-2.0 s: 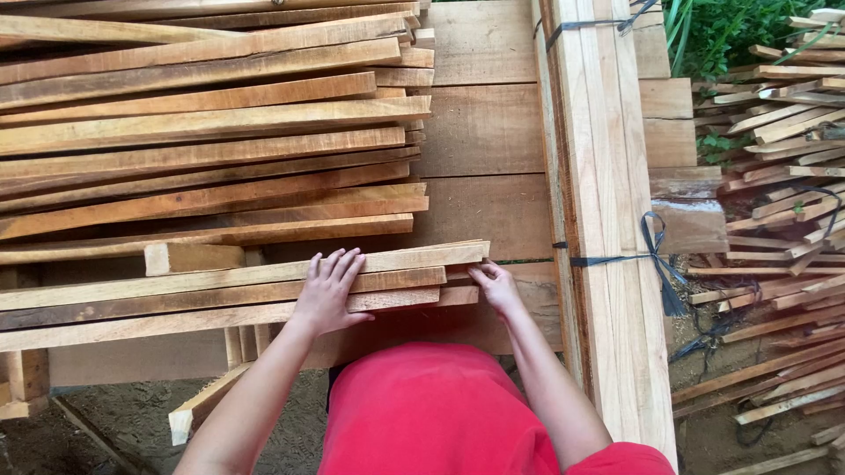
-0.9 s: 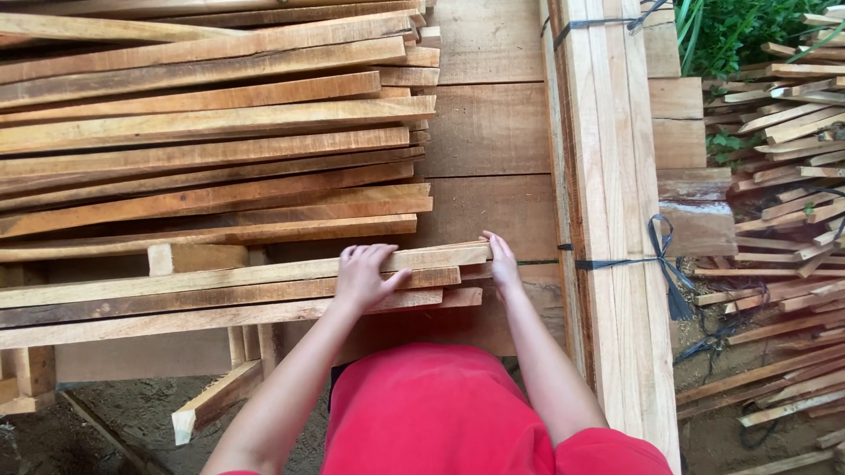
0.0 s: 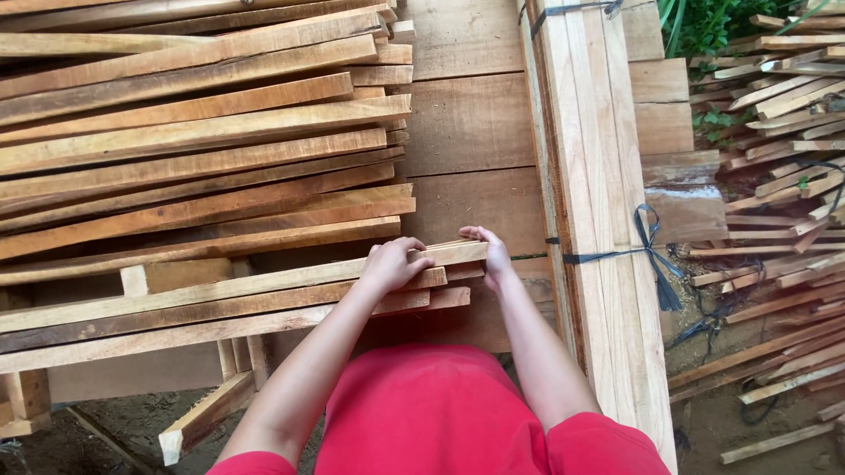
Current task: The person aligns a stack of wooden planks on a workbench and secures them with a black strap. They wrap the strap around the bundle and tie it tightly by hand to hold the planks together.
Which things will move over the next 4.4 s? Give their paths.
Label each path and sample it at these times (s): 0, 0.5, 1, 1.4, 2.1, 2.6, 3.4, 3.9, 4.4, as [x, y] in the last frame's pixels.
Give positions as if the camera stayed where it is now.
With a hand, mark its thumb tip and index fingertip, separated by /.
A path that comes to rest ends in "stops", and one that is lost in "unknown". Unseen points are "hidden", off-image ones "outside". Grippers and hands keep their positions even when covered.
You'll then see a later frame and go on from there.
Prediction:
stack of long wooden planks: [244, 305] [239, 310] [242, 313] [243, 314] [229, 317] [227, 317] [230, 314] stops
left hand: [427, 264]/[422, 253] [403, 301]/[396, 279] [431, 297]/[426, 276] [446, 294]/[441, 274] [366, 333]/[340, 279] [351, 332]/[336, 279] stops
right hand: [479, 227]/[460, 229] [478, 240]/[460, 246] [477, 240]/[467, 235] [475, 241]/[464, 233] [427, 310]/[422, 308] [439, 301]/[441, 301] [491, 267]/[483, 269] [499, 266]/[490, 271] [504, 264]/[478, 261]

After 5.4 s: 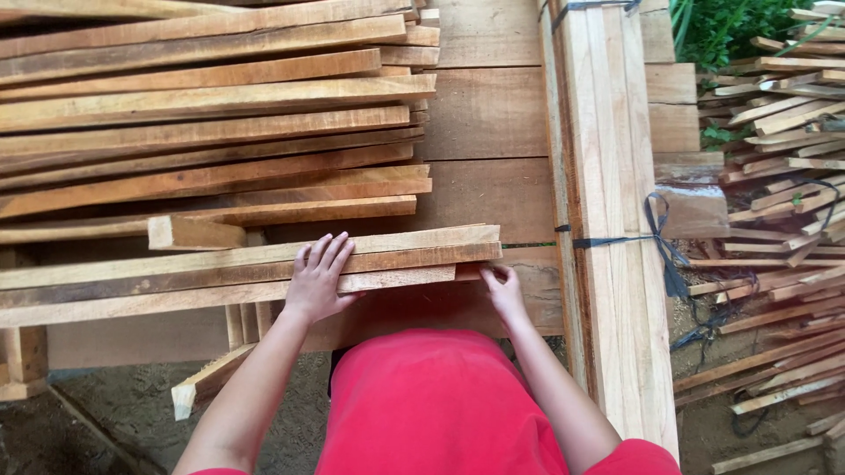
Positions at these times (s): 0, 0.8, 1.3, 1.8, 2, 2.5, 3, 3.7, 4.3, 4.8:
right hand: [480, 268]/[495, 265] [451, 273]/[461, 270] [493, 267]/[499, 260] [481, 281]/[498, 257] [484, 278]/[496, 255] [541, 221]/[517, 229] [520, 202]/[500, 198] [498, 212]/[482, 204] [502, 219]/[487, 209] [392, 258]/[391, 238]

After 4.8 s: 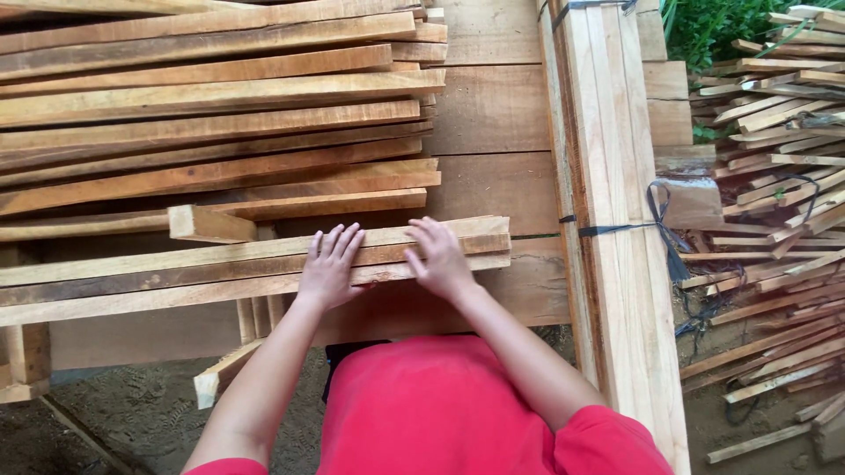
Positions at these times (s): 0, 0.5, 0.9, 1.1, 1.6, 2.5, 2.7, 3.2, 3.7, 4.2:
stack of long wooden planks: [255, 269] [208, 273] [196, 268] [196, 272] [184, 270] [113, 286] [119, 286] [106, 287] [111, 289] [116, 286]
left hand: [367, 289]/[361, 232] [319, 287]/[321, 248] [226, 304]/[201, 246] [217, 303]/[204, 246] [232, 300]/[205, 244] [122, 320]/[110, 280] [101, 328]/[120, 319] [54, 296]/[103, 299] [109, 291]/[133, 297] [93, 280]/[125, 279]
right hand: [405, 253]/[404, 233] [322, 285]/[333, 228] [345, 287]/[342, 224] [350, 289]/[343, 227] [341, 290]/[347, 224] [173, 315]/[151, 257] [179, 314]/[152, 254] [182, 314]/[155, 255] [124, 275]/[174, 265] [124, 271]/[176, 261]

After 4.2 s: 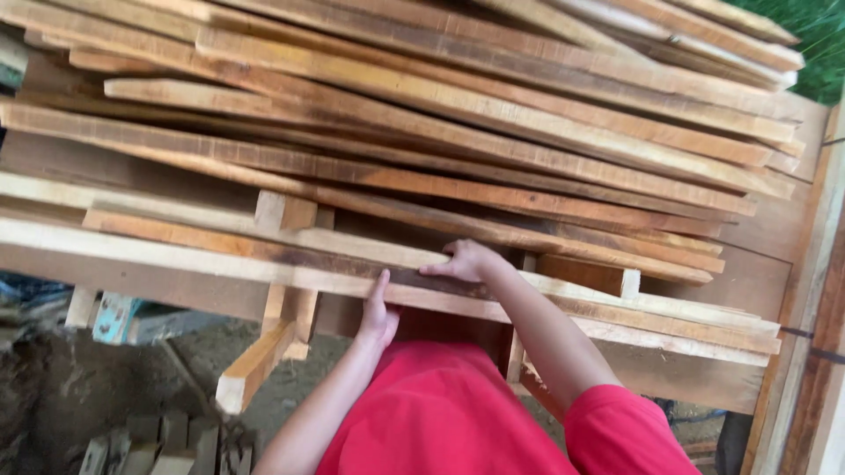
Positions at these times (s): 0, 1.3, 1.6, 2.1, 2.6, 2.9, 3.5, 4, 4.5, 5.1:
stack of long wooden planks: [393, 274] [368, 267] [383, 275] [397, 281] [396, 282] [401, 278] [405, 273] [400, 269] [343, 288] [249, 238]
left hand: [387, 267]/[386, 263] [349, 257]/[347, 250] [345, 261]/[352, 261] [403, 335]/[397, 319] [402, 308]/[413, 251] [400, 309]/[414, 248] [407, 295]/[393, 251] [411, 293]/[394, 249] [317, 286]/[315, 256] [139, 231]/[123, 196]
right hand: [424, 268]/[445, 261] [387, 278]/[406, 259] [401, 313]/[416, 243] [431, 325]/[443, 258] [434, 327]/[445, 259] [434, 324]/[446, 257] [443, 312]/[461, 268] [441, 309]/[461, 267] [307, 299]/[314, 279] [134, 237]/[154, 199]

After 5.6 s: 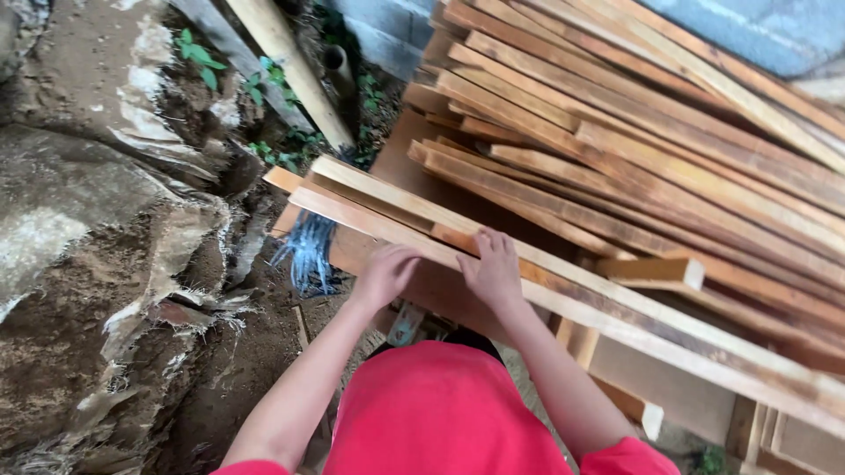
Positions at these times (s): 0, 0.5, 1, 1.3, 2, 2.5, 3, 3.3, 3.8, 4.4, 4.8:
stack of long wooden planks: [554, 280] [535, 288] [535, 288] [535, 288] [535, 288] [589, 320] [605, 327] [606, 329] [599, 325] [589, 312] [572, 309]
black plastic strap: hidden hidden hidden [298, 246] [522, 291] [561, 322] [537, 299] [541, 299] [542, 293] [536, 257] [546, 313]
left hand: [414, 261]/[420, 258] [289, 224]/[288, 215] [296, 228]/[293, 224] [289, 251]/[289, 248] [412, 306]/[412, 299] [542, 323]/[515, 278] [539, 317]/[506, 277] [544, 315]/[509, 277] [545, 318]/[511, 276] [474, 294]/[459, 296] [452, 290]/[477, 287]
right hand: [458, 258]/[473, 237] [321, 267]/[314, 238] [319, 266]/[321, 239] [307, 246]/[308, 233] [513, 240]/[507, 236] [558, 284]/[554, 278] [553, 311]/[552, 308] [557, 313]/[555, 310] [555, 307]/[555, 304] [537, 253]/[534, 246] [524, 232]/[519, 256]

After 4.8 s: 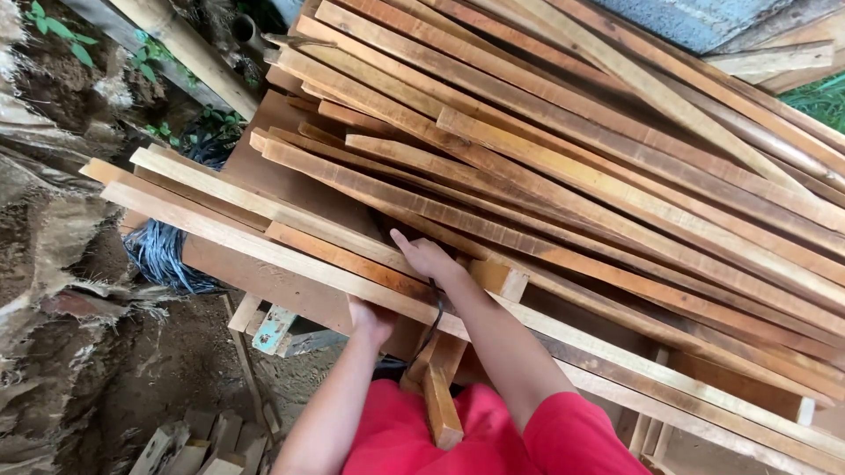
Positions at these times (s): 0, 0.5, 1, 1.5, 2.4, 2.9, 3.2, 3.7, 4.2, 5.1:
stack of long wooden planks: [462, 306] [469, 314] [492, 333] [499, 337] stops
black plastic strap: [437, 310] [435, 314] [444, 286] [449, 290] [452, 303] [428, 305] [420, 282] [425, 295] [425, 298] [422, 311]
left hand: [343, 288]/[378, 282] [361, 290]/[377, 282] [350, 311]/[364, 310] [392, 344]/[403, 364] [403, 333]/[408, 348] [431, 308]/[441, 297] [422, 302]/[436, 317] [427, 321]/[436, 331] [428, 292]/[421, 297] [435, 275]/[422, 283]
right hand: [395, 229]/[407, 251] [398, 241]/[407, 253] [450, 317]/[442, 295] [453, 314]/[448, 296] [451, 321]/[454, 326] [442, 296]/[428, 302] [432, 301]/[426, 290] [429, 276]/[424, 274] [422, 300]/[426, 302] [427, 300]/[432, 311]

